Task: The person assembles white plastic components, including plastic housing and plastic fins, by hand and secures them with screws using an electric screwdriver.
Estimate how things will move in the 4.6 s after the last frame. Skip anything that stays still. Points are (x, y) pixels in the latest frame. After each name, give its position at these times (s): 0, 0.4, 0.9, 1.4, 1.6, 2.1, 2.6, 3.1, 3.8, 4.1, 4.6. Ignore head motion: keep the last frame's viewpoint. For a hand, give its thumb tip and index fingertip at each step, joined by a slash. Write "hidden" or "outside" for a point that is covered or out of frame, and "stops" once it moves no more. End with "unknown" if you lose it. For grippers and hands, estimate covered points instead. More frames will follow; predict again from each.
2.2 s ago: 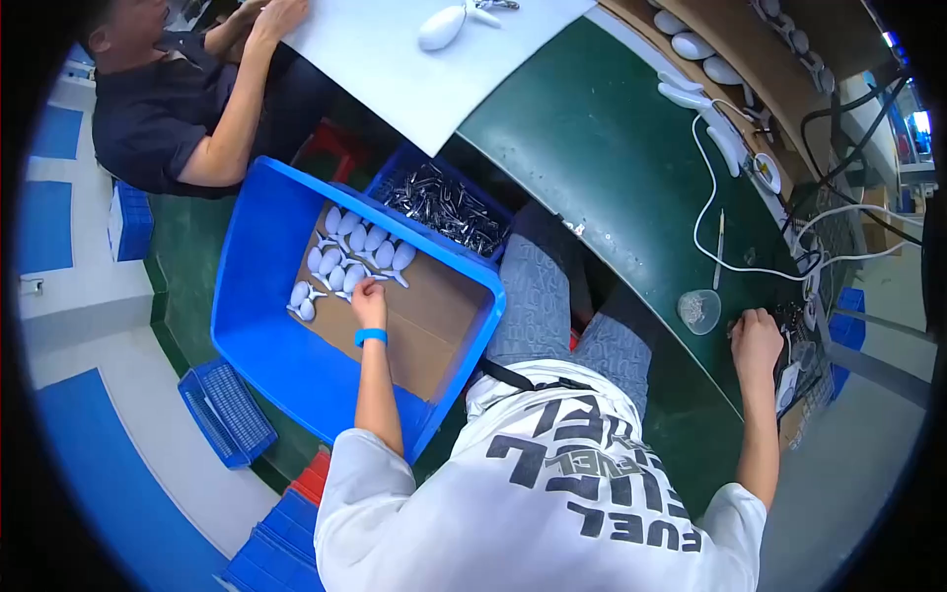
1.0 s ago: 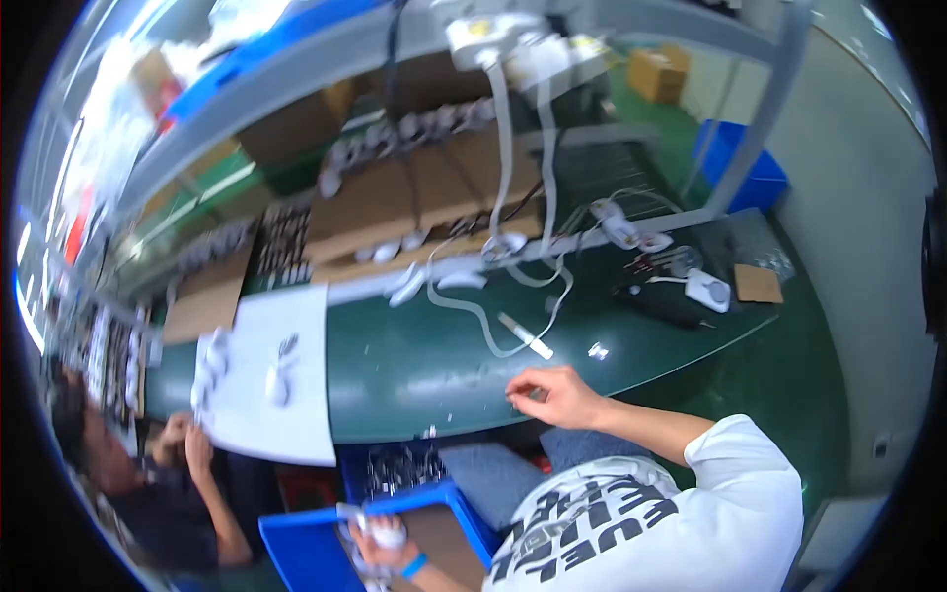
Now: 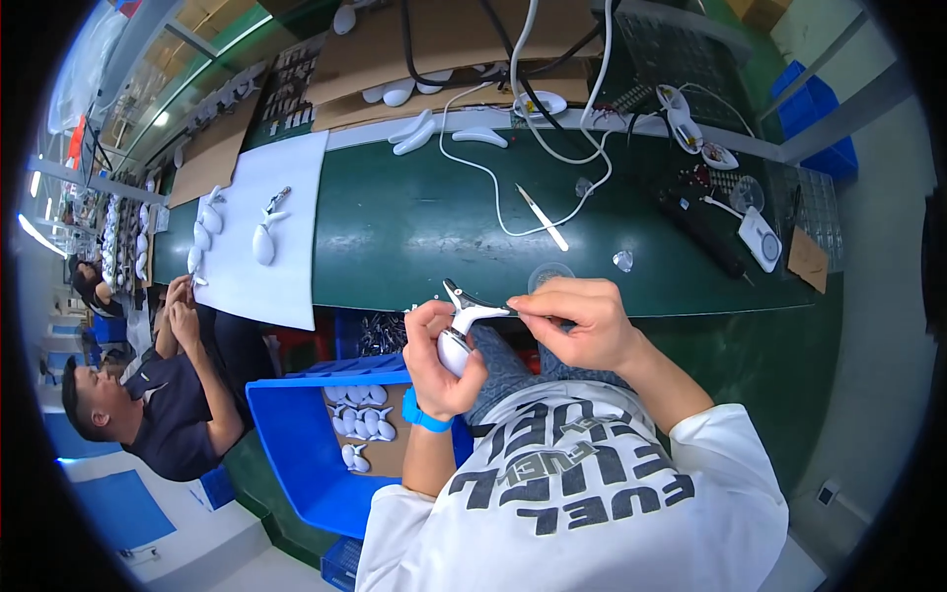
white handheld device with chrome head: (459, 334) (467, 338) (460, 333) (465, 345) (462, 347) (465, 353) (462, 348) (464, 350) (466, 353) (465, 344) (459, 346)
small flat metal blade: (509, 308) (513, 306) (589, 265) (642, 234) (642, 234) (640, 238) (550, 314) (513, 330) (508, 323) (509, 312) (655, 243)
left hand: (469, 352)/(444, 307) (478, 355)/(458, 318) (470, 350)/(452, 306) (478, 364)/(448, 318) (476, 365)/(447, 319) (481, 370)/(451, 324) (473, 366)/(447, 314) (476, 366)/(450, 310) (484, 360)/(469, 333) (480, 346)/(461, 307) (477, 349)/(444, 316)
right hand: (528, 315)/(517, 306) (531, 317)/(519, 310) (639, 252)/(644, 238) (642, 267)/(649, 243) (649, 250)/(652, 235) (652, 239)/(654, 237) (567, 320)/(567, 301) (540, 343)/(525, 328) (528, 332)/(525, 334) (534, 322)/(522, 308) (660, 249)/(661, 242)

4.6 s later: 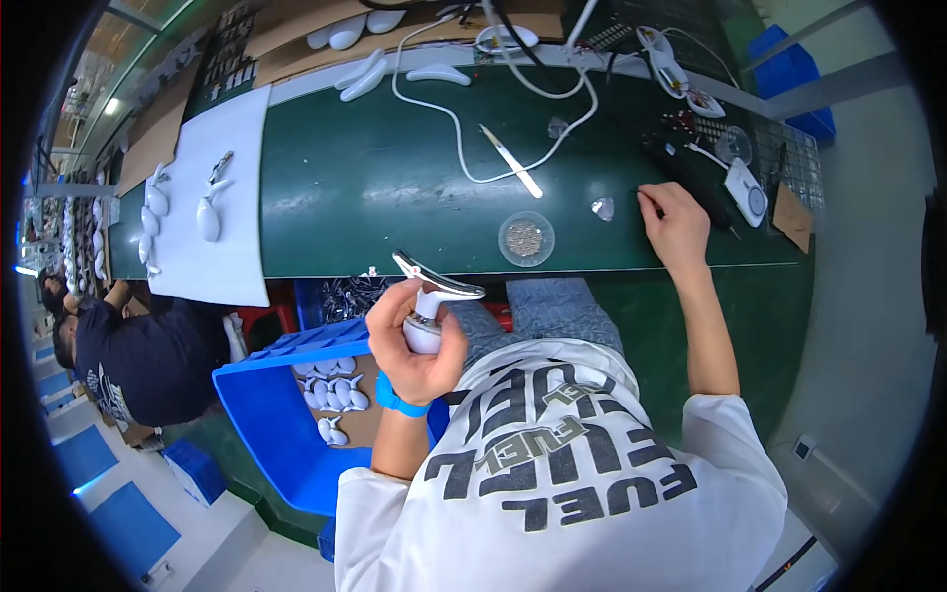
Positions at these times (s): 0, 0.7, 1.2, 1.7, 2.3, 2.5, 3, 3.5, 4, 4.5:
white handheld device with chrome head: (426, 314) (433, 313) (433, 318) (436, 300) (440, 317) (441, 316) (454, 307) (449, 302) (445, 301) (428, 292)
small flat metal blade: (639, 191) hidden hidden (614, 270) (505, 298) (502, 294) (506, 291) (502, 290) (499, 291) (562, 246)
left hand: (446, 314)/(406, 281) (450, 315)/(409, 277) (451, 320)/(412, 280) (455, 304)/(416, 259) (461, 318)/(424, 270) (462, 318)/(425, 268) (474, 329)/(489, 301) (470, 332)/(482, 302) (462, 331)/(479, 299) (443, 309)/(453, 285)
right hand: (642, 197)/(643, 189) (639, 210)/(639, 202) (644, 218)/(647, 211) (616, 281)/(615, 273) (523, 303)/(517, 291) (520, 302)/(516, 293) (536, 314)/(522, 290) (533, 304)/(522, 292) (528, 305)/(517, 292) (586, 236)/(582, 229)

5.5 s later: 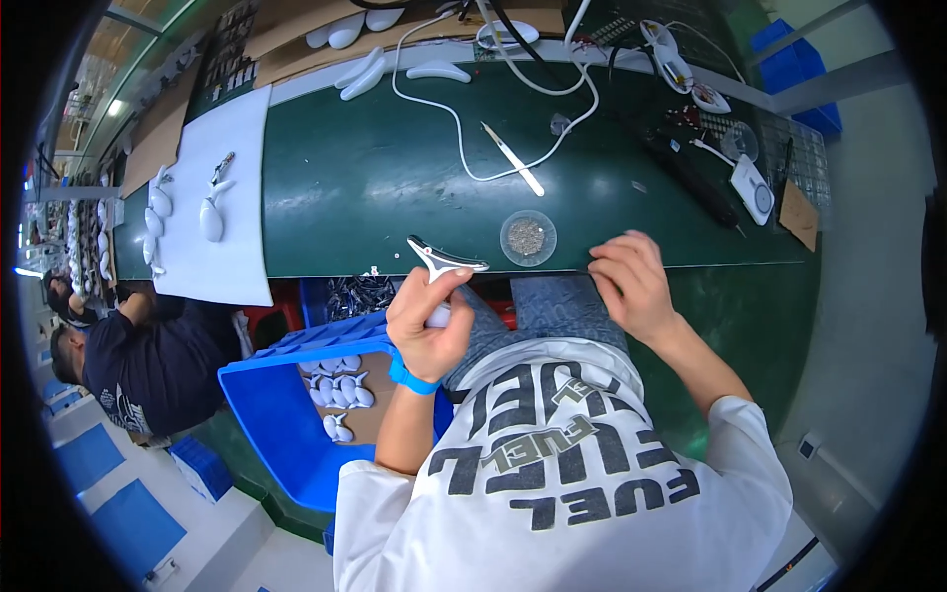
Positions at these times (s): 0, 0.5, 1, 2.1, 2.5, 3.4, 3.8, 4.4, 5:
white handheld device with chrome head: (440, 275) (455, 288) (459, 289) (424, 298) (468, 292) (496, 301) (501, 299) (510, 290) (510, 288)
black electric screwdriver: (694, 181) (694, 181) (694, 181) (694, 181) (685, 165) (668, 232) (692, 225) (714, 217) (690, 191)
shiny triangular pry pick: (595, 263) (510, 276) (508, 275) (605, 186) (666, 212) stops
left hand: (451, 296)/(460, 271) (471, 306)/(493, 278) (468, 307)/(478, 279) (431, 321)/(406, 251) (481, 289)/(475, 237) (520, 311)/(508, 261) (525, 310)/(511, 259) (537, 303)/(520, 247) (531, 282)/(534, 239)
right hand: (599, 277)/(595, 267) (531, 289)/(527, 275) (535, 298)/(528, 287) (613, 196)/(633, 187) (686, 189)/(700, 157) (766, 268)/(531, 153) unknown

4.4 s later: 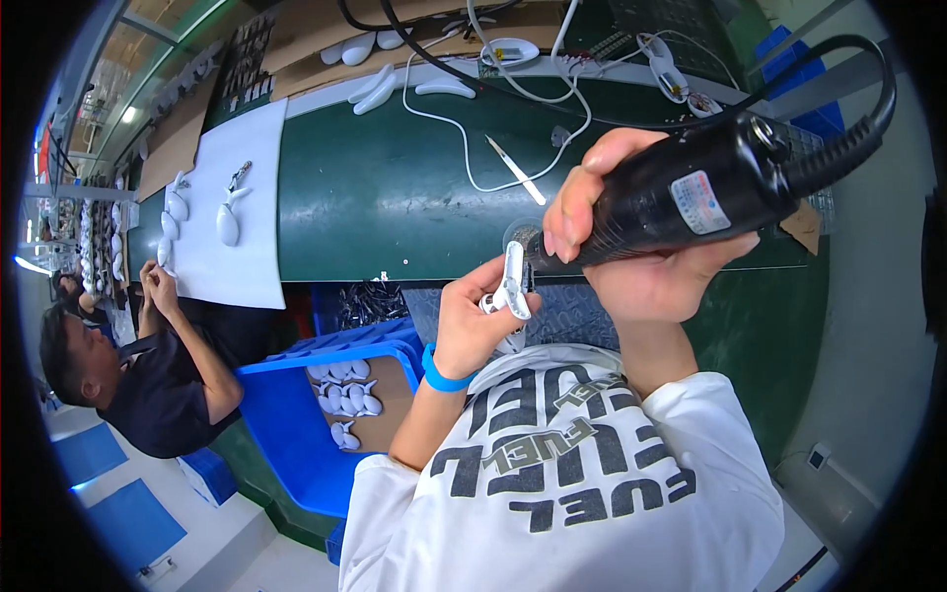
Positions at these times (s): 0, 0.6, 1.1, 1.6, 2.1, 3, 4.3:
white handheld device with chrome head: (513, 293) (513, 292) (518, 295) (517, 296) (515, 298) (511, 292) (218, 213)
black electric screwdriver: (673, 195) (667, 183) (695, 228) (691, 231) (696, 237) (679, 179) (692, 182)
left hand: (540, 306)/(524, 253) (534, 285)/(537, 245) (534, 269)/(537, 235) (533, 270)/(536, 235) (530, 275)/(535, 237) (528, 287)/(529, 236) (214, 216)/(198, 214)
right hand: (779, 249)/(585, 158) (744, 212)/(606, 128) (784, 259)/(616, 169) (784, 264)/(613, 181) (777, 267)/(604, 202) (745, 218)/(593, 134) (679, 186)/(698, 167)

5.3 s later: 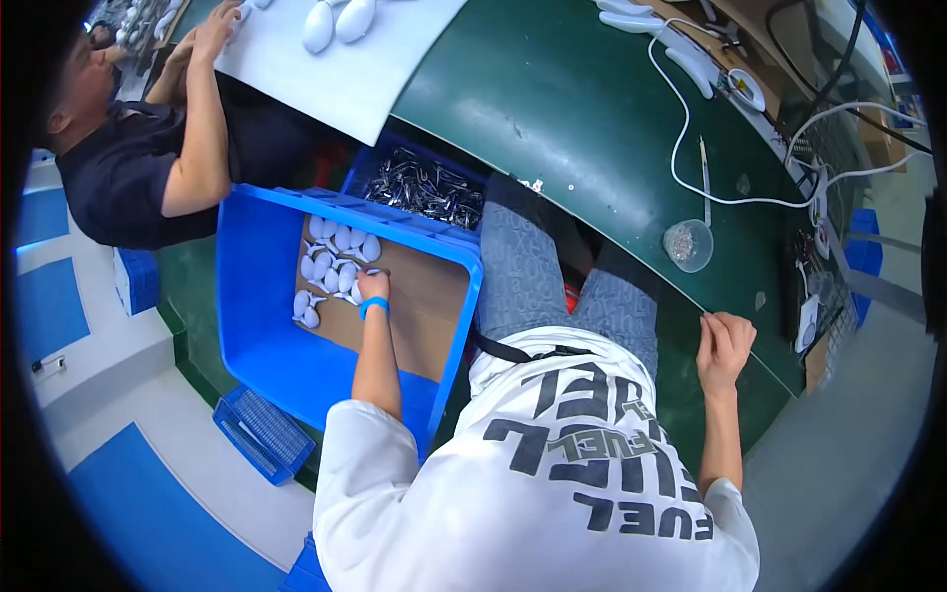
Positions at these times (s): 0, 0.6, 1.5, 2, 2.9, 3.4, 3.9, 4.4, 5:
white handheld device with chrome head: (371, 275) (415, 261) (577, 245) (604, 257) (579, 251) (570, 233) (586, 227) (594, 240) (594, 260)
shiny triangular pry pick: (759, 300) (759, 300) (759, 300) (759, 300) (759, 300) (759, 300) (725, 322) (721, 327) (702, 280)
small flat metal blade: (706, 314) (699, 302) (678, 268) (701, 268) (696, 259) (718, 256) stops
left hand: (381, 271)/(363, 266) (421, 268)/(401, 266) (592, 280)/(573, 248) (626, 296)/(600, 254) (593, 281)/(578, 258) (572, 251)/(572, 238) (588, 233)/(589, 229) (603, 269)/(593, 247) (604, 281)/(589, 257)
right hand: (705, 321)/(709, 315) (662, 326)/(662, 320) (678, 288)/(695, 276) (704, 289)/(718, 276) (697, 278)/(707, 267) (722, 301)/(743, 287) (715, 338)/(718, 333) (711, 335)/(723, 331) (692, 291)/(706, 278)

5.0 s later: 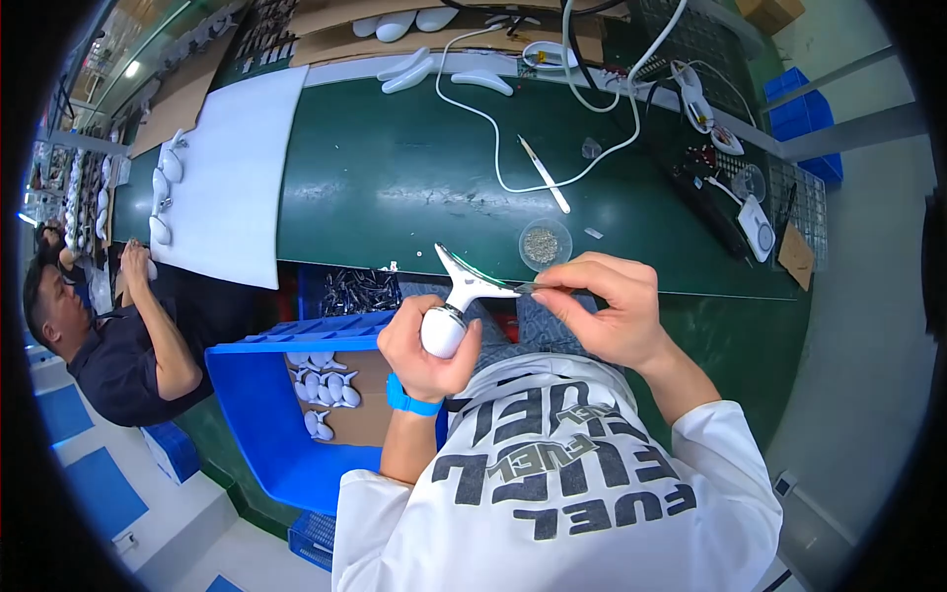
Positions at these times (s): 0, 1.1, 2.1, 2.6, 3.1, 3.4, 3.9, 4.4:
white handheld device with chrome head: (451, 311) (430, 316) (476, 324) (505, 348) (513, 354) (498, 367) (483, 313) (506, 320)
black electric screwdriver: (709, 210) (709, 210) (709, 210) (709, 210) (709, 210) (709, 210) (709, 210) (723, 186)
shiny triangular pry pick: (527, 287) (480, 287) (637, 238) stops
left hand: (472, 322)/(444, 311) (447, 331)/(422, 318) (485, 349)/(466, 321) (497, 363)/(499, 336) (507, 367)/(505, 354) (478, 373)/(484, 359) (496, 319)/(490, 299) (528, 329)/(510, 262)
right hand: (541, 295)/(541, 279) (506, 323)/(498, 291) (576, 311)/(560, 277) (545, 368)/(527, 333) (533, 373)/(528, 334) (532, 372)/(523, 342) (601, 273)/(604, 270) (710, 215)/(724, 170)

